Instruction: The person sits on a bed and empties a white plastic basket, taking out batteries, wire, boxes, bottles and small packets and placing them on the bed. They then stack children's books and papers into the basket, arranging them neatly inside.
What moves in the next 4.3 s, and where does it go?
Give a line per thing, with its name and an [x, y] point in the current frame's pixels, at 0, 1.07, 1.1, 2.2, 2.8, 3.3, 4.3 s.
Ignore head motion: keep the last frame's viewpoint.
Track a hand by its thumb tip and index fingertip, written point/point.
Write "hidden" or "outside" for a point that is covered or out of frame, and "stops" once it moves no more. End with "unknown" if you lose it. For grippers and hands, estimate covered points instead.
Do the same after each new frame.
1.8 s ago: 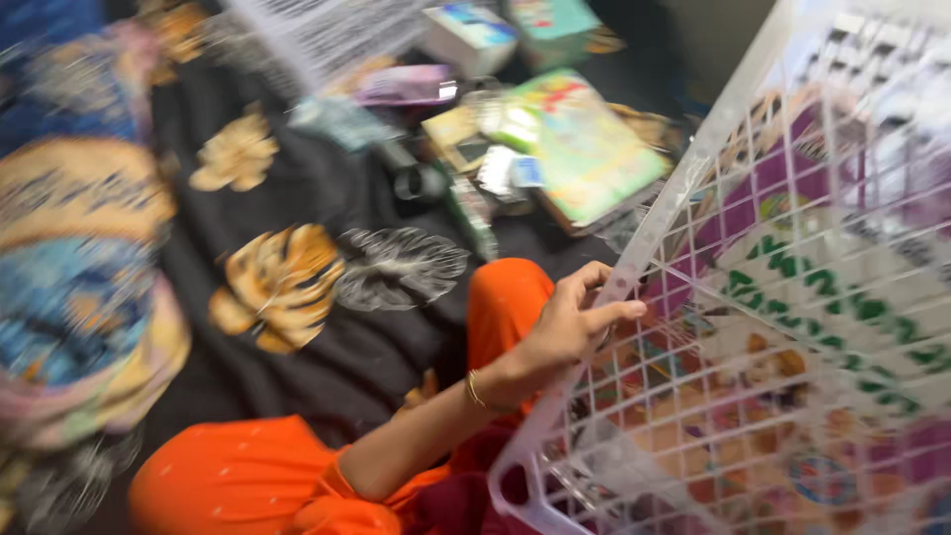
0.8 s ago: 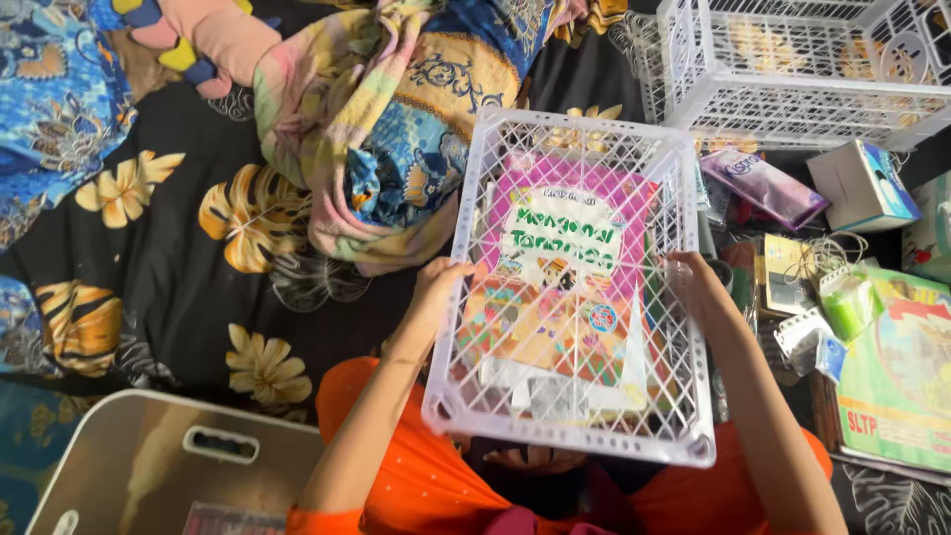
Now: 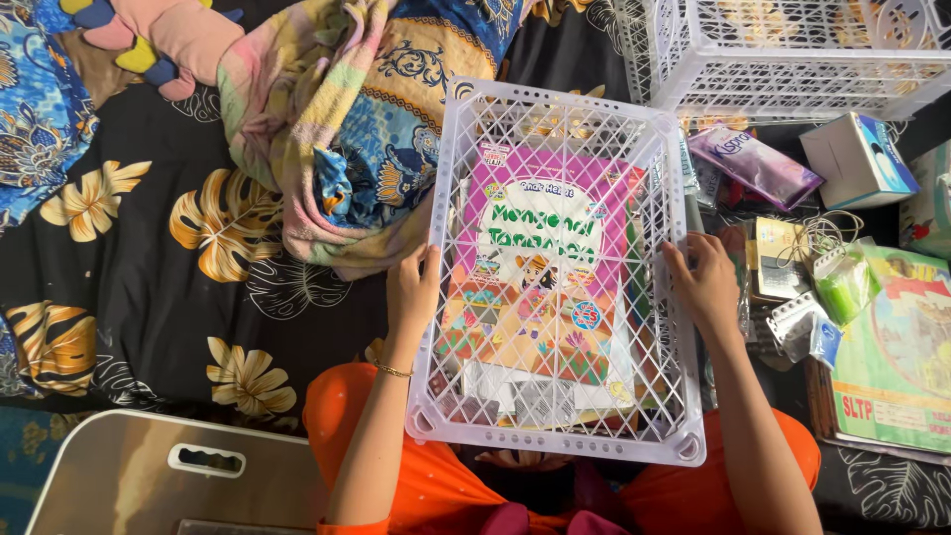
white lattice basket lid: [557, 267] hidden [617, 142] [816, 24] [782, 150] stops
purple Mengenal Tanaman book: [538, 260] [538, 260] [538, 260] [538, 260] [559, 257] [542, 237] [476, 211]
child's drawing of houses: hidden hidden hidden hidden [481, 353] [481, 353] [765, 157]
left hand: [434, 244]/[435, 242] [400, 234]/[416, 192] [420, 237]/[425, 194] [466, 247]/[435, 201] [485, 253]/[463, 206] [486, 260]/[476, 224] [414, 229]/[444, 214]
right hand: [665, 247]/[684, 241] [755, 284]/[749, 238] [775, 274]/[768, 233] [751, 98]/[763, 72] [605, 228]/[667, 171] [649, 194]/[644, 160] [856, 131]/[891, 121]

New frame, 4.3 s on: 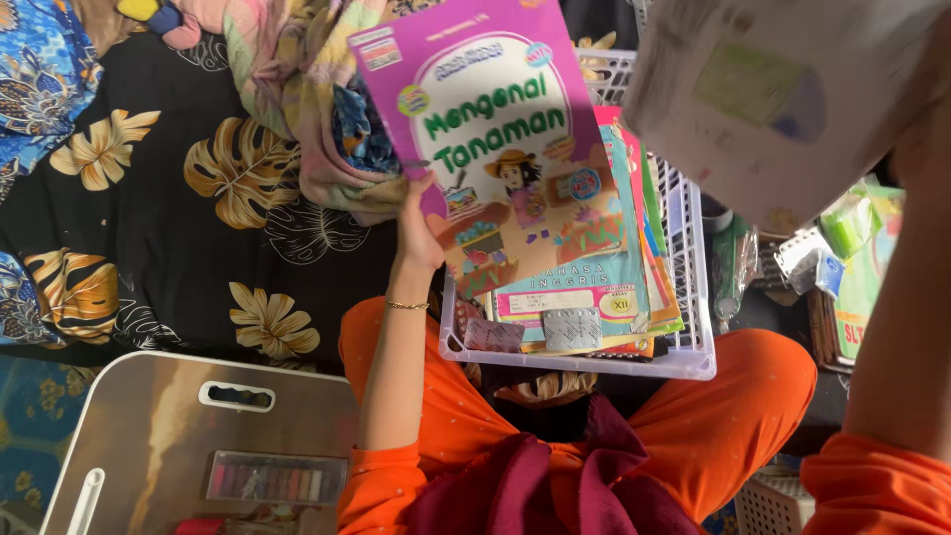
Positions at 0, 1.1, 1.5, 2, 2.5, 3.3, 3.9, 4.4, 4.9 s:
child's drawing of houses: [773, 97] [474, 130] [493, 145] [478, 146] [467, 44] [285, 47] [247, 55] [293, 52] [463, 67]
teal Gemilang workbook: [572, 267] [600, 233] [675, 173] [687, 131] [528, 178] [453, 139] [428, 140] [441, 149] [470, 189]
pink Binatang di Sekitarku book: hidden hidden hidden hidden hidden [611, 76] [622, 120] [712, 158] [618, 192]
worn pale blue Bahasa Indonesia booklet: hidden hidden [554, 307] [554, 307] [578, 273] [615, 221] [593, 236] [548, 234] [548, 234]
left hand: [428, 176]/[456, 164] [431, 172]/[425, 148] [448, 178]/[448, 153] [462, 181]/[466, 162] [487, 189]/[479, 166] [392, 171]/[408, 157] [366, 180]/[374, 163] [392, 182]/[395, 164] [487, 220]/[486, 197]
right hand: [860, 71]/[895, 60] [631, 188]/[656, 150] [712, 138]/[707, 130] [805, 119]/[784, 88] [636, 148]/[644, 126] [651, 165]/[651, 143] [634, 187]/[635, 163] [789, 141]/[791, 163] [724, 153]/[721, 173]

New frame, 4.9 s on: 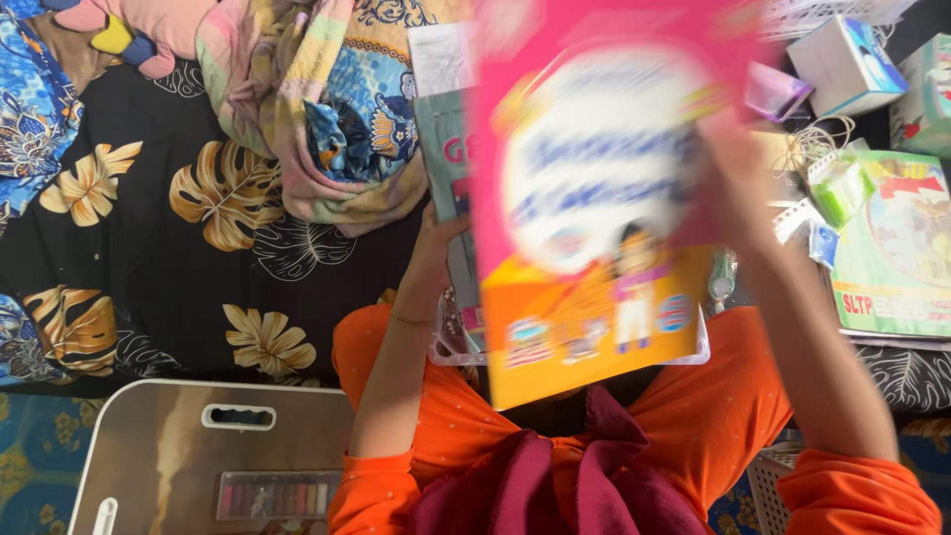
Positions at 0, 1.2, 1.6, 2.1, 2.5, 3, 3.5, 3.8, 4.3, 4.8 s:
pink Binatang di Sekitarku book: [602, 178] [572, 113] [551, 94] outside outside [893, 244] [900, 240] stops
worn pale blue Bahasa Indonesia booklet: [537, 225] [537, 225] [537, 225] [537, 225] [537, 225] [537, 225] [554, 220] [572, 181] [552, 186] [574, 189]
left hand: [470, 216]/[469, 192] [484, 161]/[469, 148] [484, 155]/[481, 161] [612, 179]/[618, 168] [586, 183]/[591, 176] [468, 185]/[470, 177] [505, 190]/[484, 144] [499, 182]/[463, 141] [499, 179]/[480, 161] [420, 142]/[363, 80]
right hand: [708, 130]/[707, 150] [643, 172]/[662, 145] [608, 178]/[629, 141] outside outside [922, 283]/outside [600, 190]/[636, 122] [592, 157]/[629, 107] [582, 155]/[604, 102] [810, 107]/outside

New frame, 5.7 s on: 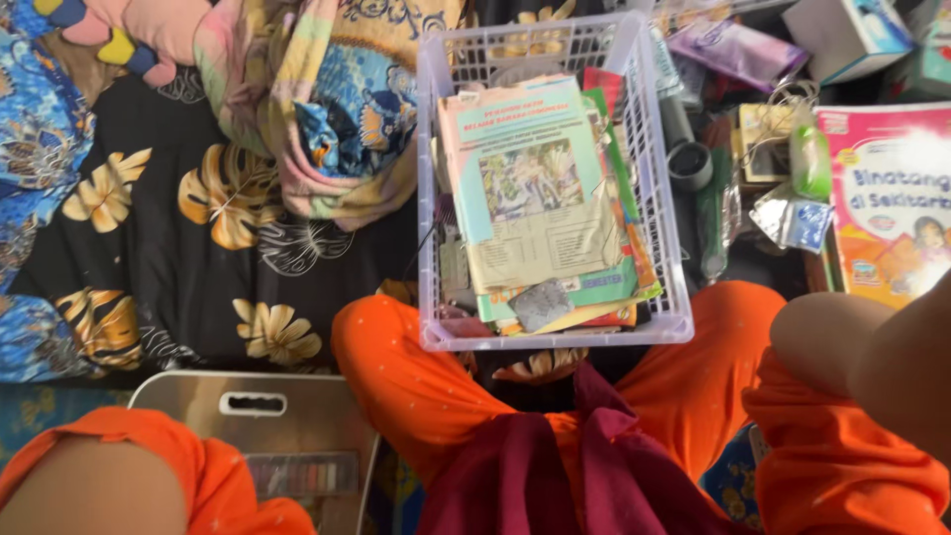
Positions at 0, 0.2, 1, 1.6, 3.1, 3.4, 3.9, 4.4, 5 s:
worn pale blue Bahasa Indonesia booklet: [532, 186] [532, 186] [544, 169] [484, 155] hidden hidden hidden hidden hidden
green Progresif SLTP workbook: [580, 290] [580, 290] [580, 290] [580, 290] [516, 161] [460, 120] [502, 156] [535, 223] [497, 190]
brown cartoon notebook: hidden hidden hidden hidden hidden [605, 158] [661, 88] [522, 157] [458, 129]
white Grahadi book: hidden hidden hidden hidden [539, 237] [539, 237] [539, 237] [539, 237] [581, 186]
left hand: [251, 155]/[213, 114] [286, 150]/[265, 115] [478, 182]/[444, 147] [436, 152]/[435, 140] [481, 168]/[470, 158] [412, 139]/[407, 123] [467, 162]/[464, 154] [490, 168]/[475, 152] [410, 146]/[412, 134]
right hand: [703, 61]/outside [740, 85]/outside [589, 130]/[601, 112] [591, 132]/[605, 104] [601, 121]/[606, 100] [600, 161]/[609, 128] [740, 64]/[753, 40] [587, 170]/[589, 152] [616, 163]/[630, 136]

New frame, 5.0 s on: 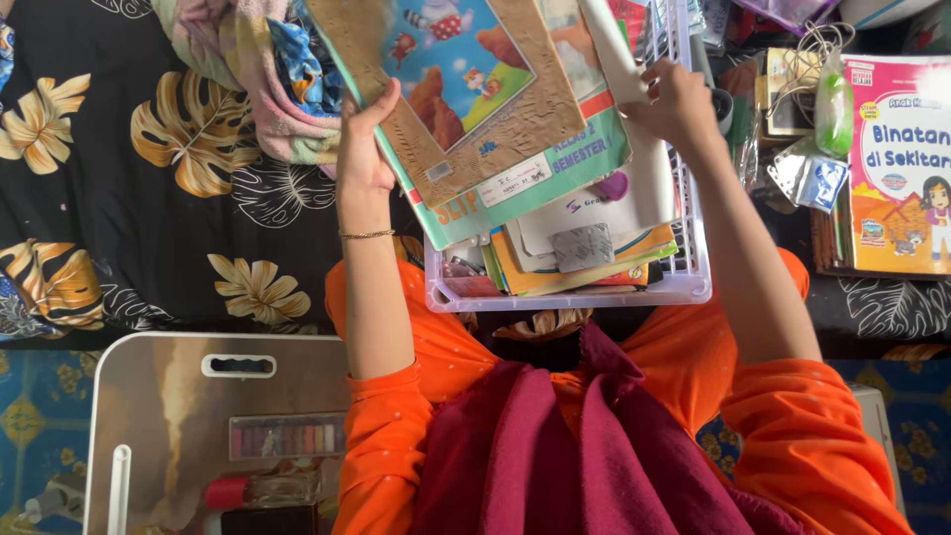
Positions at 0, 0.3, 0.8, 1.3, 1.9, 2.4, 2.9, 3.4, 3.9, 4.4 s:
green Progresif SLTP workbook: [520, 178] [519, 192] [548, 227] [546, 246] hidden hidden [547, 246] hidden hidden hidden
brown cartoon notebook: [453, 67] [490, 81] [498, 134] hidden hidden hidden hidden hidden hidden hidden
white Grahadi book: [617, 163] [646, 104] [632, 118] [542, 123] [517, 108] [492, 117] [513, 134] [474, 222] hidden hidden
blue Anggota Keluargaku book: [594, 267] [594, 267] [594, 267] [594, 267] [581, 227] [653, 126] [585, 130] [519, 134] [535, 126] [547, 124]
left hand: [396, 88]/[397, 71] [434, 93]/[428, 81] [496, 134]/[487, 100] [472, 111]/[482, 112] [464, 103]/[456, 89] [426, 101]/[420, 72] [480, 124]/[468, 106] [427, 104]/[464, 99] [477, 118]/[472, 105] [459, 116]/[442, 99]
right hand: [629, 110]/[648, 78] [690, 66]/[703, 29] [789, 20]/[783, 30] [590, 119]/[624, 63] [634, 78]/[634, 59] [663, 52]/[680, 22] unknown

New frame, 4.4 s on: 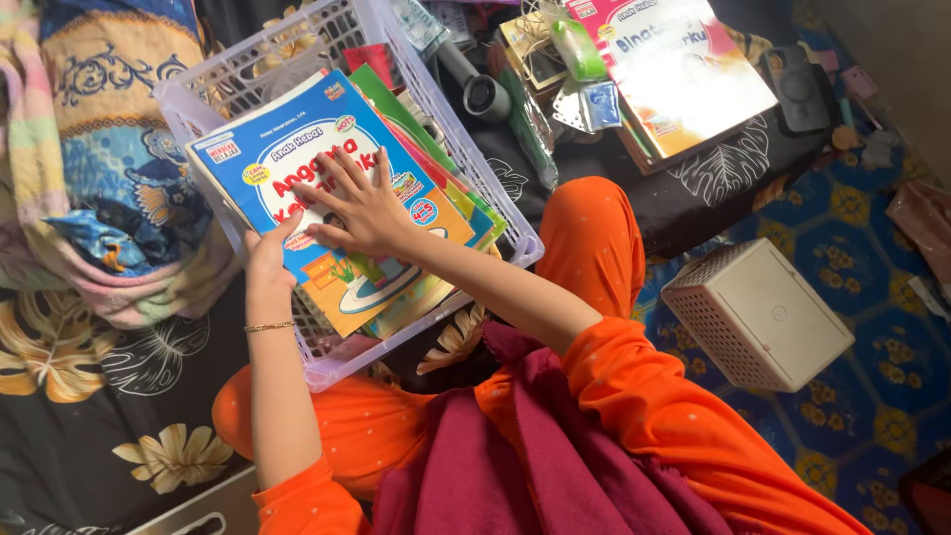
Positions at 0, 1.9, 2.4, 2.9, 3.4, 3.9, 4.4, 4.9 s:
blue Anggota Keluargaku book: [334, 201] [339, 212] [323, 126] hidden hidden hidden hidden hidden
colorful 45 Hari reading book: [431, 282] hidden [307, 226] [325, 213] [314, 195] [339, 199] [484, 149] [732, 55]
left hand: [298, 214]/[278, 207] [304, 220]/[281, 209] [274, 221]/[287, 206] [265, 221]/[281, 197] [286, 213]/[273, 193] [297, 227]/[284, 201] [406, 175]/[398, 152] [667, 75]/[637, 62]

